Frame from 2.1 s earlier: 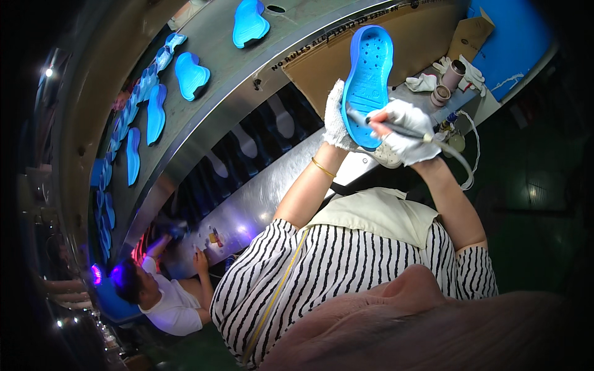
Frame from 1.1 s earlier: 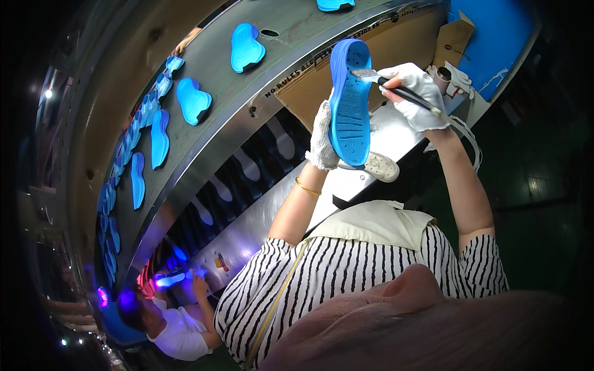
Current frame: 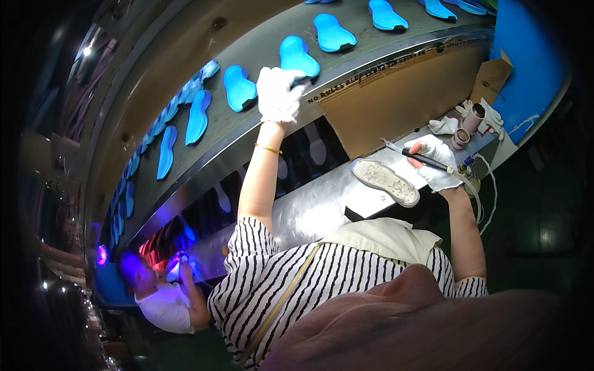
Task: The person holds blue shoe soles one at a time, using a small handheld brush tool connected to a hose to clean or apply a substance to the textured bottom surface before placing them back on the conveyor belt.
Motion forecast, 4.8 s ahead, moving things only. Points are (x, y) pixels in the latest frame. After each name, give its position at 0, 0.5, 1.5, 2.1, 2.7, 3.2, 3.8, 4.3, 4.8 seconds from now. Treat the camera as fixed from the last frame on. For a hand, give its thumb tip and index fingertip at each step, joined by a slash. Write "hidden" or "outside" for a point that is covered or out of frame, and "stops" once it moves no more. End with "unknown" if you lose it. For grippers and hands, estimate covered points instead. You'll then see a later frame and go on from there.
brush tool with hose: (422, 160) (420, 150) (381, 182) (394, 187) (391, 174) (395, 180) (399, 171) (418, 161) (424, 148)
blue shoe sole: (297, 58) (314, 190) (353, 179) (356, 181) (313, 139) (357, 137) (368, 147) (345, 123) (376, 171)
left hand: (300, 86)/(298, 77) (265, 116)/(286, 147) (322, 147)/(363, 139) (336, 172)/(369, 165) (286, 153)/(341, 117) (348, 135)/(366, 126) (376, 121)/(378, 128) (326, 107)/(356, 110) (362, 147)/(389, 143)
right hand: (410, 161)/(414, 153) (407, 152)/(413, 142) (372, 179)/(375, 172) (384, 190)/(387, 184) (380, 179)/(382, 171) (383, 192)/(381, 184) (390, 181)/(386, 178) (405, 171)/(406, 166) (409, 144)/(415, 138)

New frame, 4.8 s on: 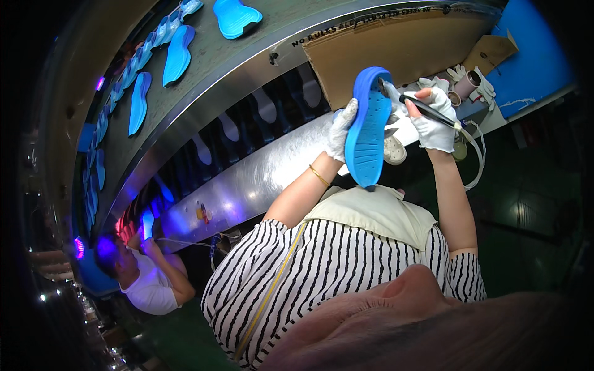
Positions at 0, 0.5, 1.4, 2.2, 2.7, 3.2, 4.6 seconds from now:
brush tool with hose: (423, 108) (392, 141) (404, 139) (403, 139) (401, 136) (408, 126) (412, 121)
blue shoe sole: (368, 127) (367, 109) (361, 76) (361, 63) (387, 80) (393, 107) (376, 90)
left hand: (352, 98)/(381, 97) (337, 85)/(376, 82) (321, 83)/(370, 69) (319, 62)/(370, 58) (360, 55)/(383, 70) (386, 81)/(393, 95) (346, 81)/(383, 83)
right hand: (406, 101)/(414, 96) (381, 136)/(383, 124) (387, 141)/(391, 133) (385, 143)/(387, 138) (385, 141)/(385, 135) (395, 140)/(394, 134) (393, 115)/(391, 112)

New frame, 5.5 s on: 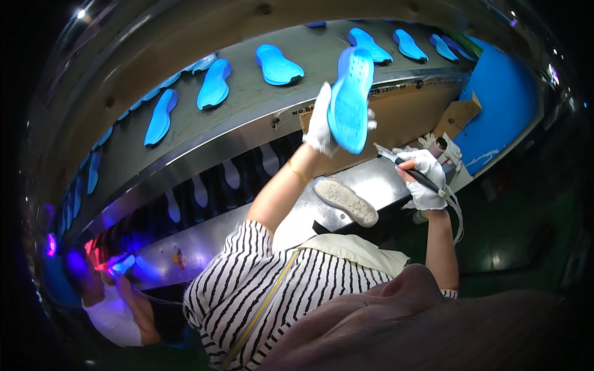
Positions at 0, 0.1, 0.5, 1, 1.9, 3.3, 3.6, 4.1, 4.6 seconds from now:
brush tool with hose: (415, 173) (414, 171) (406, 176) (397, 169) (350, 179) (367, 196) stops
blue shoe sole: (351, 99) (340, 65) (324, 58) (337, 65) stops
blue shoe sole: (278, 65) (278, 65) (278, 65) (264, 87) (334, 192) (301, 156) (305, 148) (342, 159) (334, 171)
left hand: (323, 84)/(363, 91) (307, 61)/(344, 60) (329, 77)/(325, 60) (232, 78)/(244, 75) (298, 160)/(334, 156) (264, 160)/(325, 138) (268, 153)/(329, 135) (339, 143)/(344, 152) (345, 146)/(345, 154)
right hand: (402, 170)/(404, 168) (399, 169)/(403, 165) (395, 178)/(398, 172) (386, 170)/(388, 163) (336, 176)/(343, 168) (351, 197)/(354, 192) (350, 201)/(353, 193) (351, 206)/(350, 201) (356, 207)/(354, 204)

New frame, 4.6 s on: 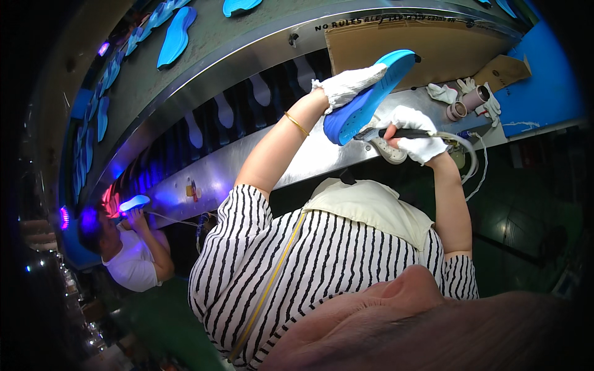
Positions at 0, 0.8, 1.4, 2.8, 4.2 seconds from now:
brush tool with hose: (405, 134) (437, 124) (400, 148) (420, 141) (435, 128)
blue shoe sole: (369, 97) (373, 123) (378, 111) (387, 65) (403, 106)
left hand: (385, 70)/(382, 80) (357, 88)/(391, 100) (349, 78)/(390, 86) (343, 62)/(398, 63) (398, 75)/(402, 91)
right hand: (392, 143)/(390, 138) (420, 118)/(428, 112) (390, 140)/(395, 127) (402, 139)/(406, 133) (424, 137)/(423, 135)

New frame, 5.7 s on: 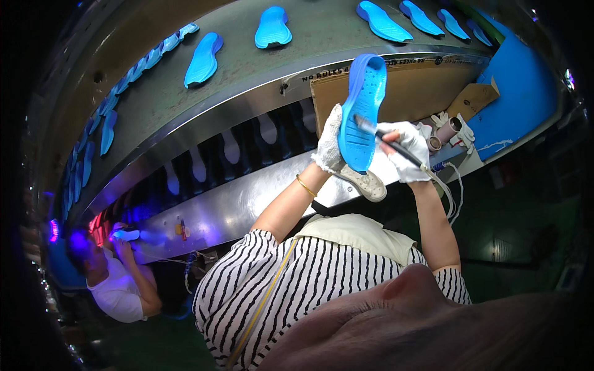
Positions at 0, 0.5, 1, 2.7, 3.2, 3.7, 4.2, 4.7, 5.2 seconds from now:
brush tool with hose: (397, 147) (420, 141) (419, 142) (360, 129) (342, 160) (347, 159) (359, 156) (361, 179) (355, 177)
blue shoe sole: (361, 113) (357, 79) (315, 21) (328, 24) stops
blue shoe sole: (273, 28) (273, 28) (273, 28) (324, 164) (321, 163) (301, 173) (303, 155) (284, 155) (312, 137)
left hand: (330, 106)/(360, 106) (326, 67)/(366, 73) (339, 51)/(338, 36) (286, 127)/(324, 123) (287, 127)/(323, 126) (275, 147)/(310, 148) (271, 161)/(313, 133) (252, 178)/(308, 130) (285, 141)/(324, 122)
right hand: (383, 147)/(387, 141) (408, 138)/(409, 132) (406, 142)/(411, 135) (343, 132)/(352, 125) (331, 159)/(334, 152) (335, 163)/(338, 157) (347, 162)/(347, 156) (353, 183)/(351, 177) (347, 194)/(346, 183)

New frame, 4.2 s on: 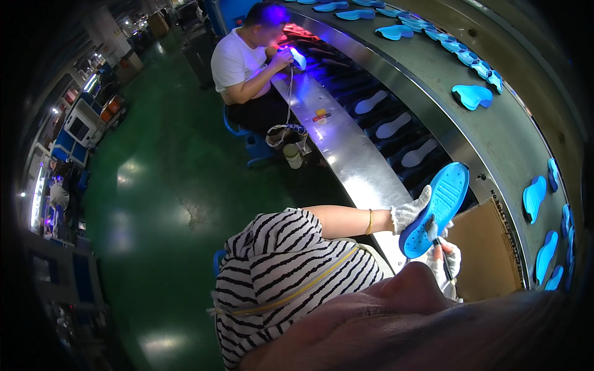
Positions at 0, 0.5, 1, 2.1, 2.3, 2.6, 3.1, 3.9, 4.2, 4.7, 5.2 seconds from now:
brush tool with hose: (443, 257) (427, 263) (428, 258) (447, 277) (453, 271) (453, 272) (437, 265) (443, 266) (435, 254) (426, 263) (427, 270)
blue shoe sole: (435, 210) (440, 195) (457, 208) (460, 213) (436, 199) (433, 227) (435, 242) (457, 219) (462, 201) (469, 209) (470, 213)
left hand: (426, 184)/(451, 213) (413, 172)/(457, 207) (449, 190)/(463, 218) (467, 194)/(467, 212) (449, 172)/(457, 205) (438, 210)/(444, 234) (443, 210)/(450, 236) (444, 190)/(462, 224) (443, 178)/(465, 209) (454, 182)/(472, 217) (460, 182)/(471, 222)
right hand: (435, 248)/(440, 247) (423, 258)/(427, 255) (413, 255)/(422, 252) (436, 269)/(441, 268) (447, 261)/(455, 262) (450, 256)/(456, 262) (436, 253)/(442, 255) (439, 251)/(443, 252) (427, 241)/(431, 241) (419, 253)/(423, 252) (418, 259)/(423, 259)

